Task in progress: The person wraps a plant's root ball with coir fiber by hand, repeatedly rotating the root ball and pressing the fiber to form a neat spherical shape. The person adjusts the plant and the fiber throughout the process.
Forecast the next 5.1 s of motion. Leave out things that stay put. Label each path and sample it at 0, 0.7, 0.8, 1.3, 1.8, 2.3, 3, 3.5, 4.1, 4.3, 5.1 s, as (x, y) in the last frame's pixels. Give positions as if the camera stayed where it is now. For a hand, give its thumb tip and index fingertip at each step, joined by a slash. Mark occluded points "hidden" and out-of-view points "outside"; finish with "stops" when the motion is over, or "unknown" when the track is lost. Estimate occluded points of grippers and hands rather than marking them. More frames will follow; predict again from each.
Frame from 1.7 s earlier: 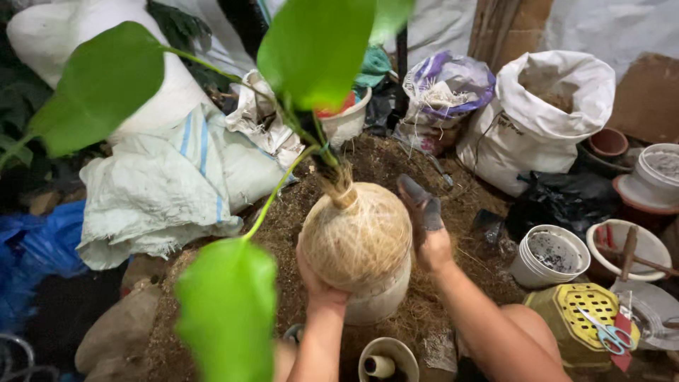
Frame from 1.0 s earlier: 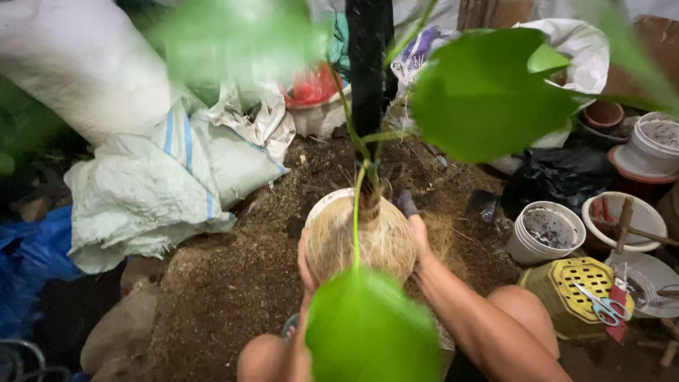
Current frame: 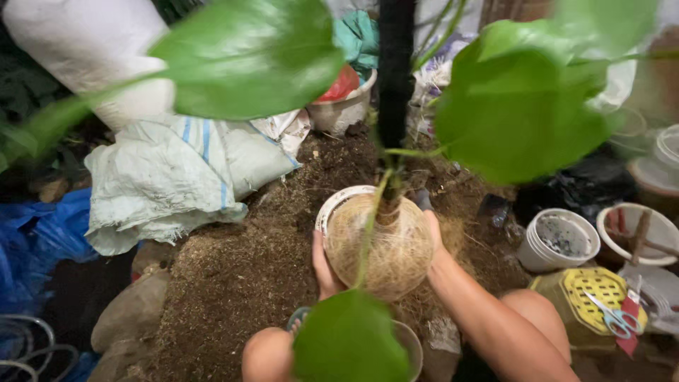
leafy plant with coir-wrapped root ball and black pole: (379, 247) (379, 242) (374, 235) (375, 238) (370, 232) (374, 227) (372, 234) (382, 230) (389, 244) (382, 240) (377, 243)
left hand: (316, 232)/(346, 217) (321, 246)/(349, 224) (321, 248)/(350, 225) (314, 232)/(347, 209) (311, 231)/(338, 208) (315, 238)/(338, 211) (317, 231)/(343, 211) (318, 235)/(351, 217) (306, 233)/(341, 213) (313, 239)/(336, 217) (315, 239)/(350, 218)
right hand: (423, 191)/(382, 197) (421, 200)/(377, 207) (420, 201)/(377, 206) (425, 198)/(387, 199) (428, 195)/(389, 198) (421, 209)/(396, 200) (440, 203)/(413, 208) (444, 192)/(395, 194) (415, 203)/(393, 204) (406, 199)/(383, 200) (418, 201)/(392, 205)

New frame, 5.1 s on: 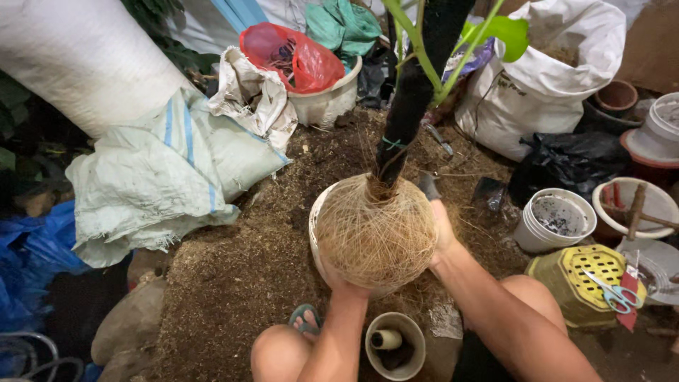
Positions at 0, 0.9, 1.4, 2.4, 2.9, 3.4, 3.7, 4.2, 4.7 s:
leafy plant with coir-wrapped root ball and black pole: (376, 232) (380, 236) (378, 247) (370, 238) (367, 234) (373, 240) (379, 215) (378, 225) (378, 233)
left hand: (314, 232)/(348, 209) (324, 211)/(323, 195) (378, 211)/(332, 183) (464, 192)/(448, 193) (312, 204)/(326, 208) (368, 189)/(360, 177) (374, 162)/(349, 144) (396, 191)/(366, 156) (393, 201)/(369, 174)
right hand: (415, 188)/(389, 193) (410, 202)/(389, 201) (406, 215)/(372, 215) (399, 231)/(386, 231) (422, 233)/(414, 212) (422, 212)/(383, 211) (439, 207)/(392, 196) (429, 204)/(382, 203) (431, 210)/(383, 202)

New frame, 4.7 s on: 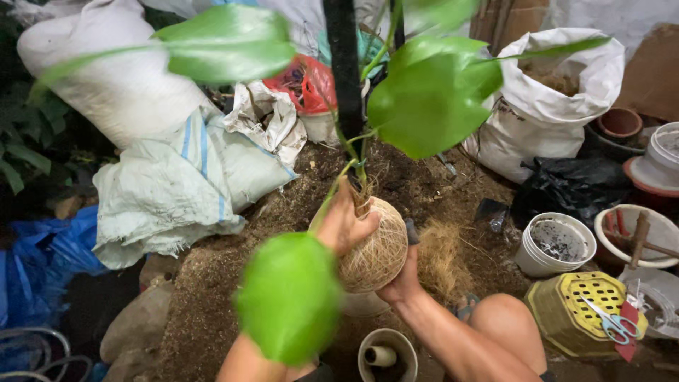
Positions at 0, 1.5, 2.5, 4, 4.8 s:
leafy plant with coir-wrapped root ball and black pole: (364, 244) (364, 223) (342, 236) (346, 238) (378, 240)
left hand: (376, 214)/(357, 189) (302, 237)/(334, 220) (296, 243)/(324, 218) (298, 249)/(326, 222) (331, 225)/(338, 212)
right hand: (413, 224)/(371, 215) (421, 215)/(378, 207) (357, 236)/(366, 184) (411, 206)/(386, 208) (416, 223)/(400, 222)

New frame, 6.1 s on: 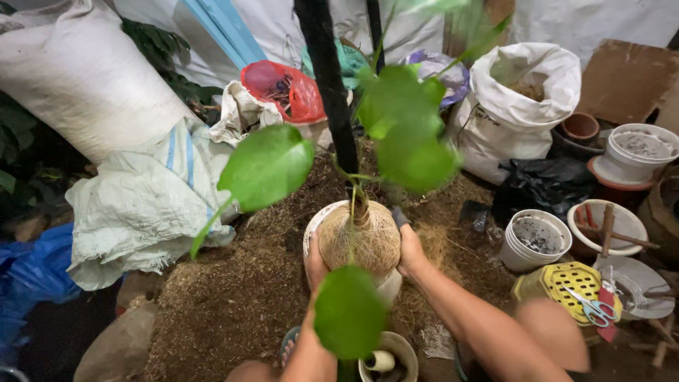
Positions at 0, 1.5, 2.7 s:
left hand: (312, 235)/(333, 233) (353, 224)/(324, 201) (362, 225)/(349, 204)
right hand: (398, 209)/(378, 213) (402, 206)/(401, 205) (374, 252)/(370, 232)

